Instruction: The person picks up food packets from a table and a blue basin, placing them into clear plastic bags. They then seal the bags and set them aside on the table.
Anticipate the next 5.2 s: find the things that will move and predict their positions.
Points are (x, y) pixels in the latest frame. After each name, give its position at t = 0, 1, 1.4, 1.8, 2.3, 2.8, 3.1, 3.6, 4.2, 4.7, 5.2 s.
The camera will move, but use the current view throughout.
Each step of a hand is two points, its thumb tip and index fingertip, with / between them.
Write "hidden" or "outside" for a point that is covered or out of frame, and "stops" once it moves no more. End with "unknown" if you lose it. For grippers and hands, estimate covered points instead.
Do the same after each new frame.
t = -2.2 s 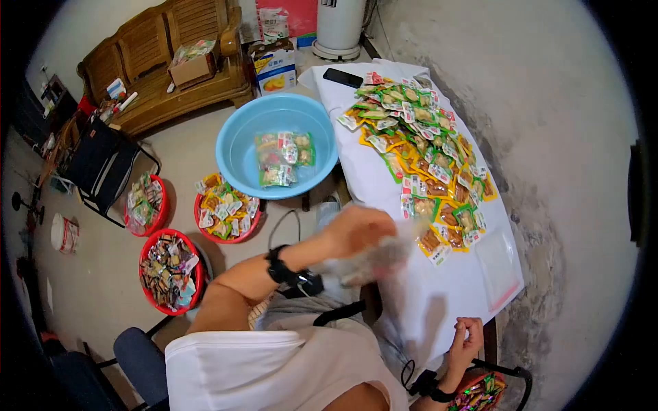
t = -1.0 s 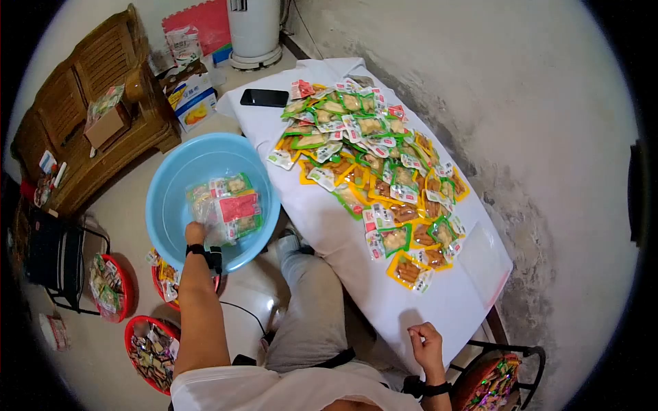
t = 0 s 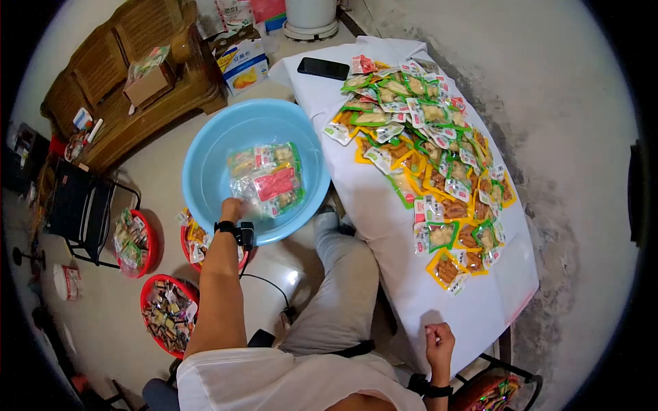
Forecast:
filled clear bag of snack packets: (267, 188) (260, 178) (282, 181) (277, 189) stops
clear zip bag: (515, 277) (515, 277) (515, 277) (517, 283) (501, 301) (480, 312) (467, 308) (493, 332) (477, 328) (474, 326) (480, 329)
left hand: (243, 203)/(240, 205) (250, 203)/(242, 187) (299, 186)/(300, 172) (437, 308)/(447, 300) (477, 313)/(477, 301) (464, 313)/(465, 305) (449, 337)/(453, 318) (477, 348)/(485, 343) (447, 329)/(443, 329) (441, 333)/(435, 333) (441, 271)/(442, 249)
right hand: (429, 329)/(428, 327) (447, 335)/(450, 330) (509, 317)/(519, 310) (511, 311)/(513, 310) (470, 331)/(479, 323) (456, 345)/(461, 342) (450, 342)/(453, 344) (464, 358)/(468, 359) (453, 345)/(454, 345) (459, 347)/(464, 345) (459, 346)/(463, 344)

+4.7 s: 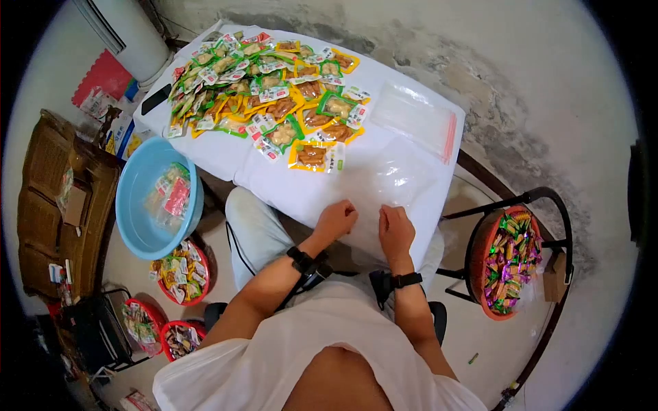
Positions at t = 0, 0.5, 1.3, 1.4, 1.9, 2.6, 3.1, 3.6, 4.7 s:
yellow snack packet: (316, 156) (318, 156) (297, 174) (297, 174) (299, 172) (337, 232) (353, 229) (352, 215) (381, 207)
left hand: (355, 211)/(352, 215) (306, 160)/(290, 143) (284, 173)/(264, 158) (292, 194)/(270, 181) (290, 191)/(280, 189) (314, 225)/(317, 226) (329, 222)/(330, 221) (334, 214)/(333, 211) (361, 221)/(377, 205)
right hand: (382, 212)/(383, 206) (381, 211)/(384, 207) (380, 209)/(381, 206) (378, 210)/(379, 207) (377, 212)/(378, 208) (375, 213)/(376, 212) (377, 217)/(378, 213) (374, 218)/(376, 214) (382, 225)/(383, 219)

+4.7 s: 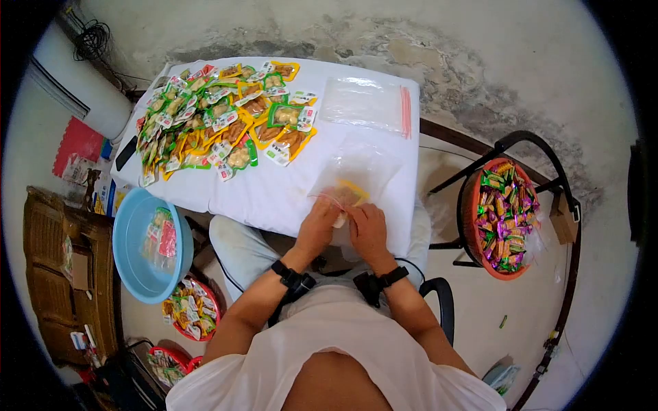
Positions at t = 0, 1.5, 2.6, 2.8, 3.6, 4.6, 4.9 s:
clear zip bag: (356, 178) (349, 173) (333, 174) (330, 173) (327, 171) (338, 174) (342, 173)
yellow snack packet: (344, 199) (340, 160) (328, 153) stops
green packet of round snacks: (237, 159) (237, 159) (237, 159) (237, 159) (248, 206) (338, 186) (350, 174)
left hand: (331, 217)/(342, 198) (340, 173)/(340, 150) (339, 227)/(344, 212) (263, 204)/(259, 187) (233, 211)/(236, 214) (324, 193)/(328, 183) (340, 175)/(342, 168)
right hand: (351, 216)/(350, 210) (365, 211)/(363, 205) (358, 212)/(357, 203) (350, 211)/(351, 202) (330, 205)/(327, 200) (328, 213)/(327, 206) (331, 213)/(331, 207)

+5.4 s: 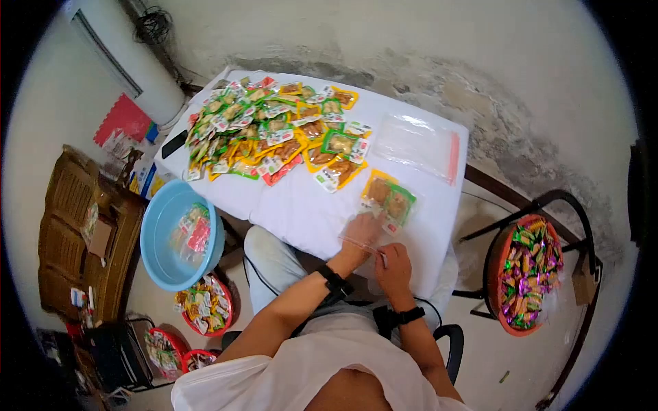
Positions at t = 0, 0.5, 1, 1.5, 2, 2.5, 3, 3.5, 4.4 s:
red and white snack packet: (283, 171) (283, 171) (283, 171) (281, 169) (307, 210) (310, 211) (332, 269) (379, 221) (405, 208)
left hand: (378, 232)/(382, 210) (389, 224)/(391, 206) (300, 213)/(299, 202) (272, 180)/(266, 178) (294, 231)/(292, 218) (299, 224)/(291, 207) (313, 273)/(321, 265) (367, 236)/(374, 223) (398, 221)/(391, 199)
right hand: (379, 252)/(382, 248) (374, 251)/(376, 249) (378, 249)/(380, 247) (375, 250)/(377, 248) (376, 249)/(377, 246) (372, 249)/(375, 243) stops

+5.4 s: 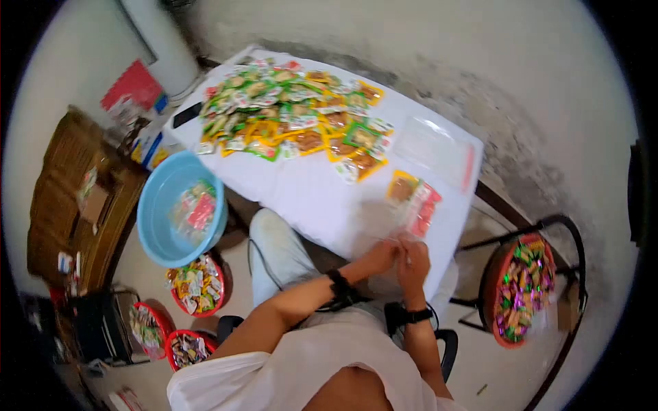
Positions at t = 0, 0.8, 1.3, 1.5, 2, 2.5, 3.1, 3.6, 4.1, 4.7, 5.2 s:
green packet with pale slices: (263, 150) (261, 147) (261, 167) (263, 167) (275, 198) (374, 261) (398, 225) (397, 202) (396, 196) (399, 191) (399, 191)
left hand: (396, 255)/(402, 252) (285, 164)/(272, 147) (275, 187)/(267, 171) (255, 163)/(237, 153) (260, 196)/(260, 188) (355, 265)/(361, 257) (384, 235)/(392, 228) (392, 230)/(394, 220) (394, 233)/(394, 229) (312, 134)/(306, 118) (301, 118)/(302, 106)

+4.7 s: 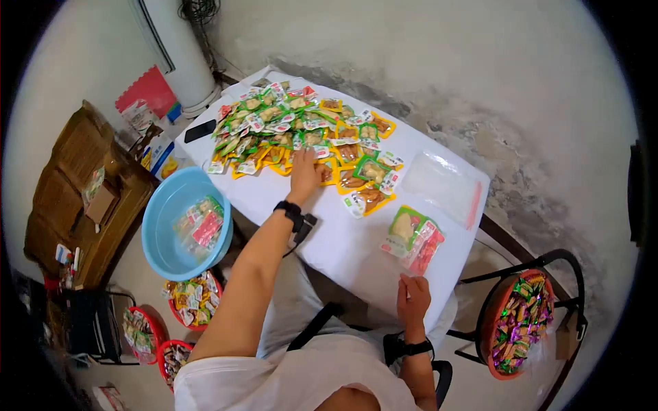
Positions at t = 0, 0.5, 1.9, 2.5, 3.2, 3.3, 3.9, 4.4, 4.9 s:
green snack packet: (311, 139) (311, 136) (402, 250) (408, 239) stops
yellow packet of brown snacks: hidden hidden hidden hidden (299, 154) (299, 154) (299, 154) (300, 154) (296, 168)
left hand: (323, 165)/(319, 149) (313, 147)/(315, 136) (391, 264)/(399, 259) (404, 263)/(406, 254) (391, 261)/(391, 251) (369, 272)/(374, 267) (291, 193)/(286, 181) (300, 173)/(300, 166) (286, 181)/(286, 165)

